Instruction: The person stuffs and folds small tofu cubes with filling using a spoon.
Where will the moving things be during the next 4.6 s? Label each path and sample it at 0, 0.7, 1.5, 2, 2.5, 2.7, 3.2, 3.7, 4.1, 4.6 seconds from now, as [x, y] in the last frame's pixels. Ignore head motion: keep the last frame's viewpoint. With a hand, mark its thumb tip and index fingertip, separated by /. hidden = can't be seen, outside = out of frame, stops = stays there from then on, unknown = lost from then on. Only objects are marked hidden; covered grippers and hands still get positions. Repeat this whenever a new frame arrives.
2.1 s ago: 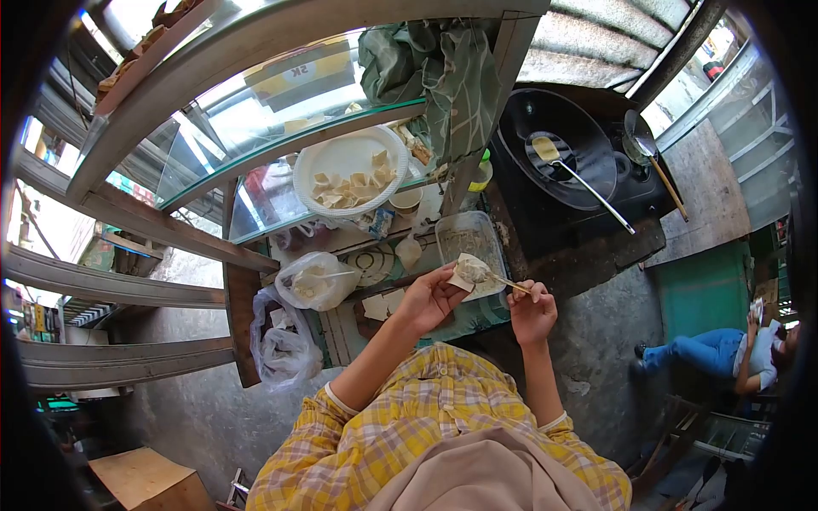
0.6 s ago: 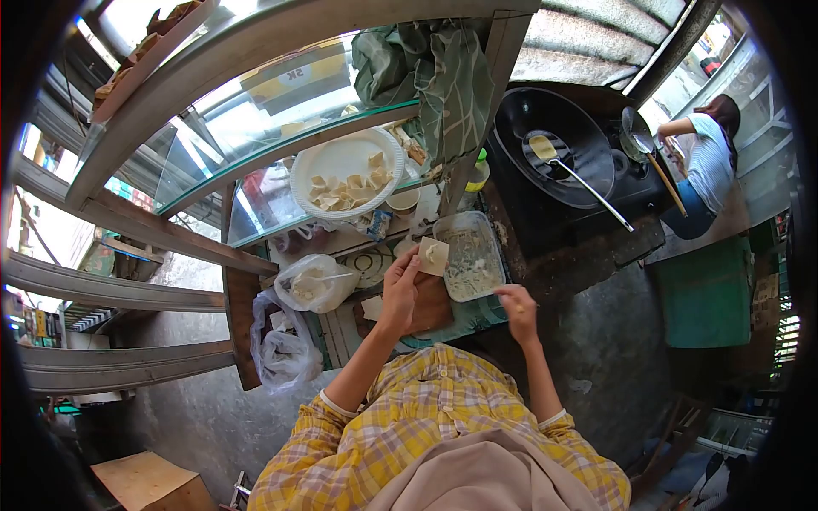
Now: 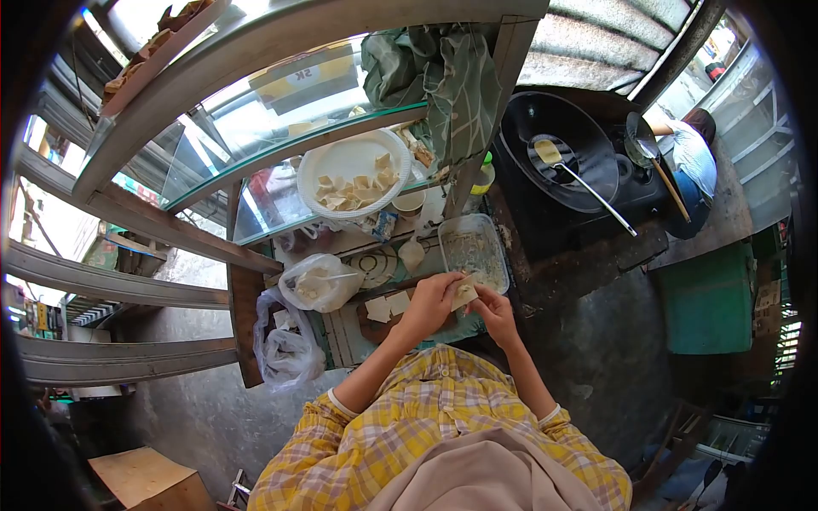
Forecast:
pale square dough wrapper: [464, 295] [466, 291] [470, 267] [479, 278] [479, 287] [478, 289] [479, 301] [447, 292] [409, 285] [377, 173]
left hand: [457, 285]/[461, 276] [458, 278]/[463, 272] [458, 274]/[464, 262] [465, 288]/[470, 276] [470, 292]/[473, 280] [470, 294]/[471, 280] [472, 305]/[471, 290] [440, 300]/[436, 285] [402, 292]/[395, 280] [354, 270]/[349, 259]
right hand: [473, 300]/[465, 285] [473, 295]/[466, 287] [478, 279]/[473, 270] [482, 282]/[484, 272] [480, 290]/[482, 281] [480, 291]/[481, 284] [477, 298]/[481, 293] [447, 290]/[451, 284] [414, 285]/[410, 275] [378, 177]/[382, 172]

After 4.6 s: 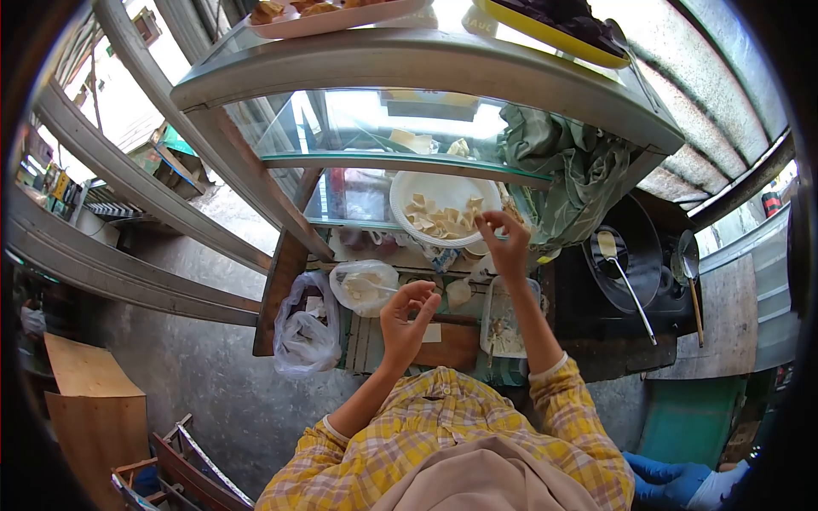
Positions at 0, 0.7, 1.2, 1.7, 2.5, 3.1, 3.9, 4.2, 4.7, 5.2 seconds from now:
small gold spoon: [492, 340] [492, 340] [492, 340] [517, 330] [517, 332] [516, 345] [543, 337] stops
pale square dough wrapper: [432, 332] [432, 332] [434, 333] [438, 334] hidden hidden [490, 334] [513, 325] stops
left hand: [435, 298]/[433, 286] [422, 311]/[421, 302] [433, 344]/[433, 324] [434, 339]/[440, 324] [471, 376]/[467, 372] [467, 379]/[466, 374] [484, 322]/[489, 325] [500, 317]/[509, 321] stops
right hand: [479, 221]/[483, 217] [482, 224]/[479, 211] [507, 372]/[509, 352] [529, 330]/[527, 332] [526, 332]/[522, 332] [535, 349]/[522, 353] [576, 367]/[565, 360] [581, 369]/[567, 362] [580, 374]/[568, 366] [578, 374]/[571, 372]

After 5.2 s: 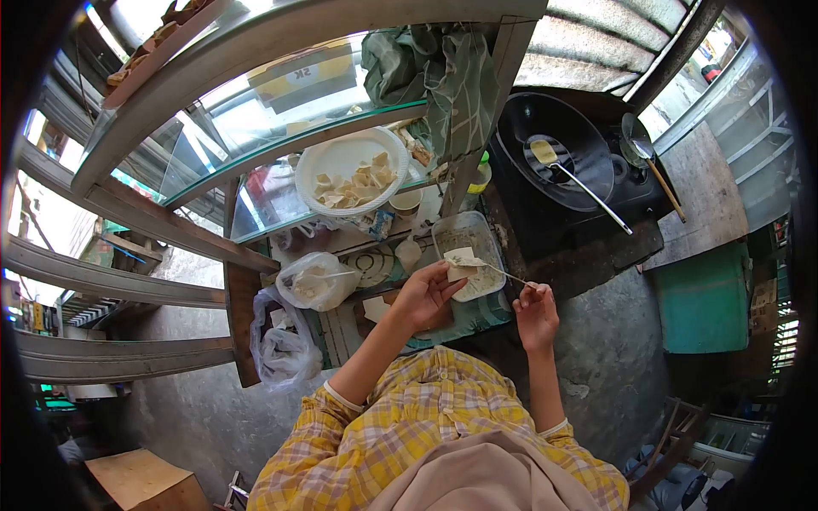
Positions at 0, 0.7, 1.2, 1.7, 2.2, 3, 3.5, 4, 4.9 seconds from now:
small gold spoon: [495, 270] [498, 266] [495, 268] [503, 267] [485, 287] [495, 279] stops
pale square dough wrapper: [460, 263] [458, 261] [452, 261] [436, 264] [444, 272] [466, 295] [463, 294] [466, 289] [474, 276]
left hand: [442, 264]/[452, 263] [440, 260]/[454, 259] [433, 260]/[452, 258] [418, 263]/[432, 259] [429, 273]/[441, 262] [454, 288]/[461, 283] [451, 291]/[454, 281] [453, 291]/[453, 287] [463, 286]/[466, 272]
right hand: [551, 291]/[541, 292] [550, 299]/[541, 298] [543, 298]/[536, 300] [551, 296]/[543, 294] [516, 292]/[504, 288] [471, 310]/[467, 293] [463, 310]/[466, 287] [470, 297]/[467, 289] [480, 283]/[474, 277]

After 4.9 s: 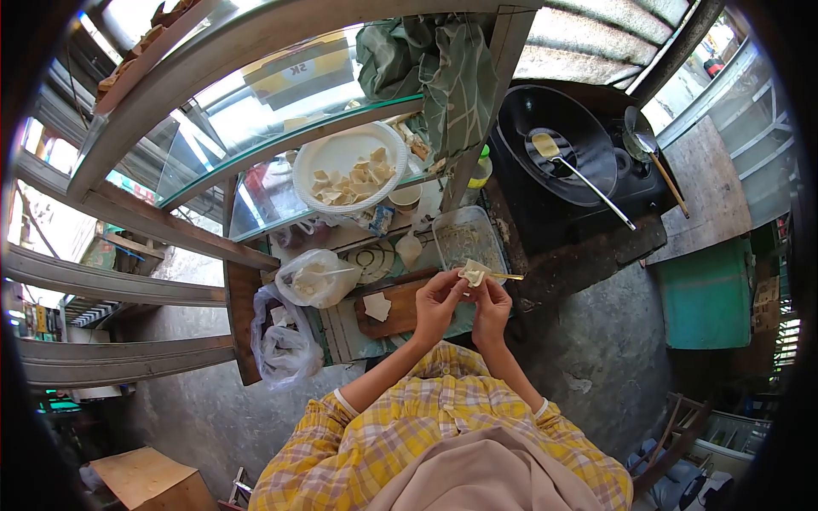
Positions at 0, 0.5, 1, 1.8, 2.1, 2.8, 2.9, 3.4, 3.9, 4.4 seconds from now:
pale square dough wrapper: [474, 273] [475, 274] [475, 279] [482, 291] [481, 292] [465, 288] [454, 285] [364, 191] [346, 159] [347, 153]
left hand: [463, 284]/[465, 269] [462, 282]/[466, 273] [466, 286]/[468, 278] [474, 295]/[474, 282] [473, 297]/[474, 284] [455, 292]/[454, 282] [445, 293]/[442, 280] [342, 268]/[340, 259] [317, 296]/[320, 290] [328, 293]/[331, 288]
right hand: [480, 281]/[474, 274] [478, 281]/[475, 269] [489, 284]/[482, 274] [491, 288]/[487, 283] [488, 287]/[485, 283] [468, 288]/[465, 282] [456, 287]/[453, 281] [363, 190]/[366, 183] [344, 158]/[343, 151] [346, 149]/[343, 142]

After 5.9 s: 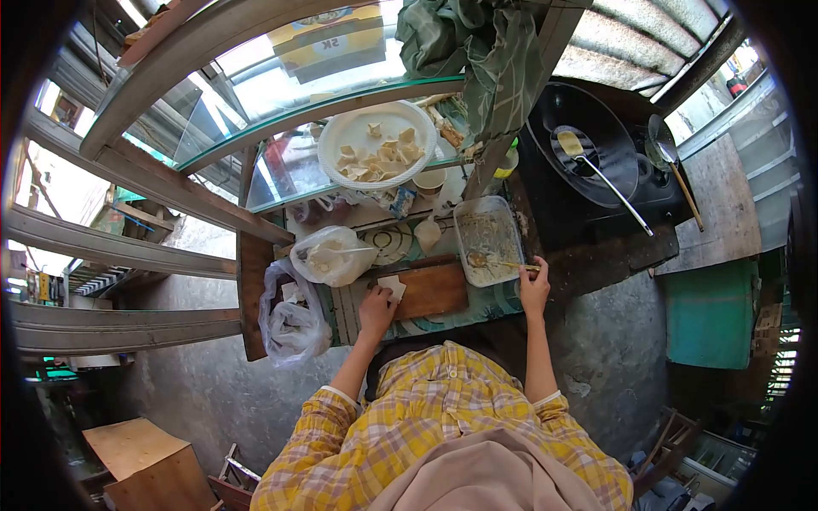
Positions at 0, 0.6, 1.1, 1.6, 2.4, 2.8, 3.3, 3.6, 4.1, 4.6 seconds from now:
small gold spoon: [507, 264] [500, 264] [497, 261] [492, 260] [489, 269] [492, 272] [501, 273] [504, 265] [500, 277] [499, 282]
pale square dough wrapper: [392, 289] [392, 289] [394, 288] [397, 288] [465, 320] [466, 325] [469, 324] [454, 291] [466, 297] [472, 302]
left hand: [396, 302]/[390, 295] [429, 299]/[427, 294] [399, 299]/[385, 280] [398, 297]/[389, 284] [461, 320]/[461, 313] [463, 323]/[464, 317] [463, 322]/[465, 315] [460, 297]/[455, 291] [462, 305]/[468, 284] [465, 309]/[474, 286]
right hand: [524, 267]/[536, 258] [524, 262]/[522, 260] [518, 260]/[511, 260] [508, 255]/[505, 259] [501, 268]/[500, 271] [511, 270]/[506, 276] [542, 276]/[531, 279] [550, 273]/[536, 274] [537, 272]/[522, 281] [536, 281]/[521, 290]

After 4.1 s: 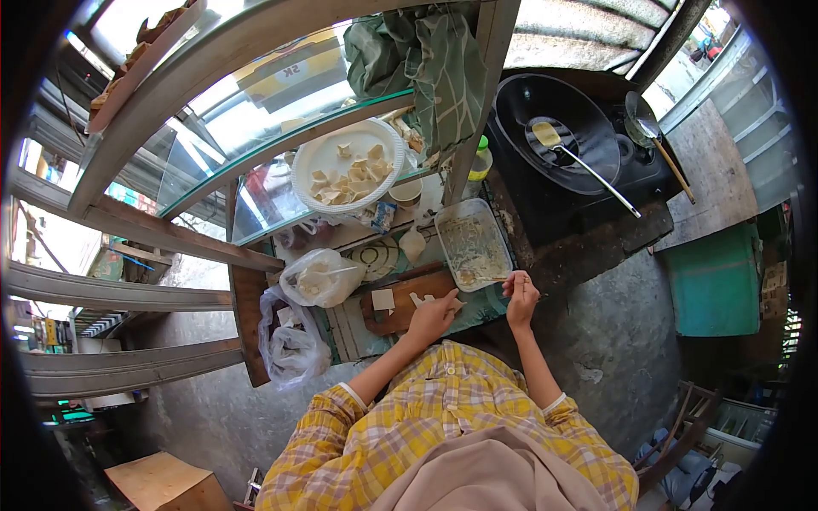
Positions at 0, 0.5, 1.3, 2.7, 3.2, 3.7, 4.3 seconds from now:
small gold spoon: [488, 278] [488, 284] [485, 279] [497, 261] [498, 263] [500, 274] [502, 279]
pale square dough wrapper: [455, 304] [461, 308] [462, 308] [449, 301] [459, 271] [466, 276] [462, 281]
left hand: [452, 312]/[456, 290] [456, 315]/[462, 292] [458, 314]/[461, 290] [445, 300]/[447, 295] [439, 266]/[455, 266] [442, 272]/[464, 271] [441, 277]/[460, 274]
right hand: [521, 272]/[508, 281] [521, 281]/[508, 291] [527, 281]/[513, 285] [545, 269]/[527, 269] [546, 273]/[541, 282] [550, 283]/[545, 292] [554, 285]/[549, 295]

